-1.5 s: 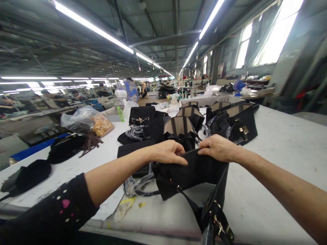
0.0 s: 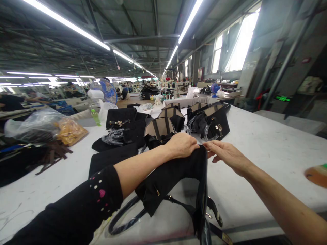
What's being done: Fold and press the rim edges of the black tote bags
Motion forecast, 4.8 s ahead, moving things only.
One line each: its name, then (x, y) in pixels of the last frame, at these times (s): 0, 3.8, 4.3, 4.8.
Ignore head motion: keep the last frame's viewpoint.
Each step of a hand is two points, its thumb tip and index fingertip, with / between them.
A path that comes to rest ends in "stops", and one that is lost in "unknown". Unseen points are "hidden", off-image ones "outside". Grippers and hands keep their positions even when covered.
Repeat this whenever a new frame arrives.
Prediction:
black tote bag with tan lining: (181, 174) (240, 114) stops
black tote bag with tan lining: (215, 122) (211, 120) (218, 123) (244, 171)
right hand: (207, 142)/(202, 147) (218, 122)/(221, 121) (234, 117)/(233, 118) (291, 182)/(287, 177)

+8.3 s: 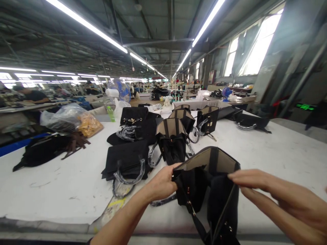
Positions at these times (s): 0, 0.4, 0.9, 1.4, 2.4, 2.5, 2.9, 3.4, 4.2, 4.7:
black tote bag with tan lining: (209, 187) (209, 191) (210, 190) (208, 190) (210, 190) (209, 188) (211, 185) (213, 188) (214, 189) (215, 192)
left hand: (187, 185)/(194, 177) (184, 187)/(193, 163) (190, 170)/(193, 159) (187, 166)/(191, 159) (190, 162)/(190, 162) (189, 161)/(189, 161) (190, 162)/(190, 164) (192, 166)/(193, 167) (208, 162)/(212, 162) (210, 168)/(215, 159)
right hand: (232, 190)/(225, 180) (202, 167)/(203, 174) (204, 159)/(206, 166) (201, 154)/(204, 160) (203, 154)/(206, 160) (207, 153)/(209, 159) (212, 151)/(212, 151) (211, 151)/(210, 154) (223, 156)/(220, 156) (218, 153)/(220, 157)

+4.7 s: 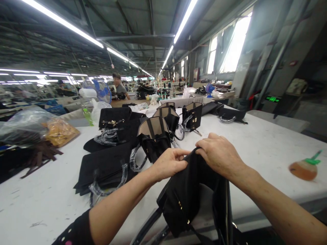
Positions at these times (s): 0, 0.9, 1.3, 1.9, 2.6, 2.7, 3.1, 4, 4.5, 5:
black tote bag with tan lining: (197, 191) (199, 190) (200, 192) (202, 193) (206, 187) (206, 187) (204, 183) (203, 182) (201, 179) (200, 177)
left hand: (190, 166)/(196, 156) (189, 156)/(187, 153) (191, 159)/(197, 152) (194, 151)/(192, 154) (203, 164)/(210, 156) (207, 164)/(209, 158) (204, 151)/(202, 154) (202, 145)/(200, 148) (196, 142)/(194, 144) (194, 146)/(193, 144)
right hand: (198, 149)/(201, 153) (202, 152)/(197, 149) (205, 150)/(199, 145) (204, 149)/(202, 141) (228, 177)/(230, 165) (229, 174)/(231, 165) (231, 164)/(229, 160) (218, 150)/(218, 151) (211, 146)/(210, 146) (201, 145)/(204, 150)

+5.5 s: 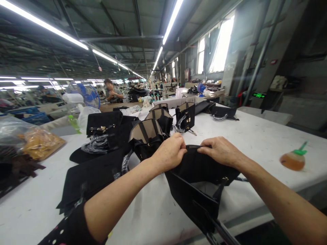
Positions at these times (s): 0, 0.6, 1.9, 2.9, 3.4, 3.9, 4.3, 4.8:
black tote bag with tan lining: (200, 182) (202, 183) (207, 176) (205, 175) (206, 175) (203, 174) (202, 175) (206, 182)
left hand: (186, 150)/(184, 151) (183, 147)/(183, 149) (179, 153)/(180, 149) (177, 153)/(180, 150) (177, 153)/(179, 152) (175, 153)/(177, 152) (174, 152)/(177, 151) (178, 151)/(177, 149)
right hand: (199, 149)/(201, 153) (199, 148)/(200, 152) (191, 148)/(188, 146) (186, 144)/(187, 146) (190, 139)/(191, 136) (190, 147)/(188, 146) (186, 146)/(186, 146) (187, 146)/(190, 149)

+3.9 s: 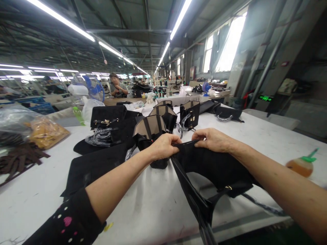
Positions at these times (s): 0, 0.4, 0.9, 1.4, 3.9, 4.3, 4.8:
black tote bag with tan lining: (208, 174) (207, 175) (211, 182) (211, 184) (193, 181) (187, 180) (188, 181)
left hand: (180, 151)/(182, 150) (179, 150)/(182, 149) (183, 149)/(182, 147) (184, 151)/(183, 148) (162, 180)/(168, 168) (162, 169)/(162, 165) (162, 170)/(163, 164)
right hand: (196, 145)/(194, 144) (192, 144)/(192, 145) (193, 145)/(195, 148) (188, 146)/(193, 151) unknown

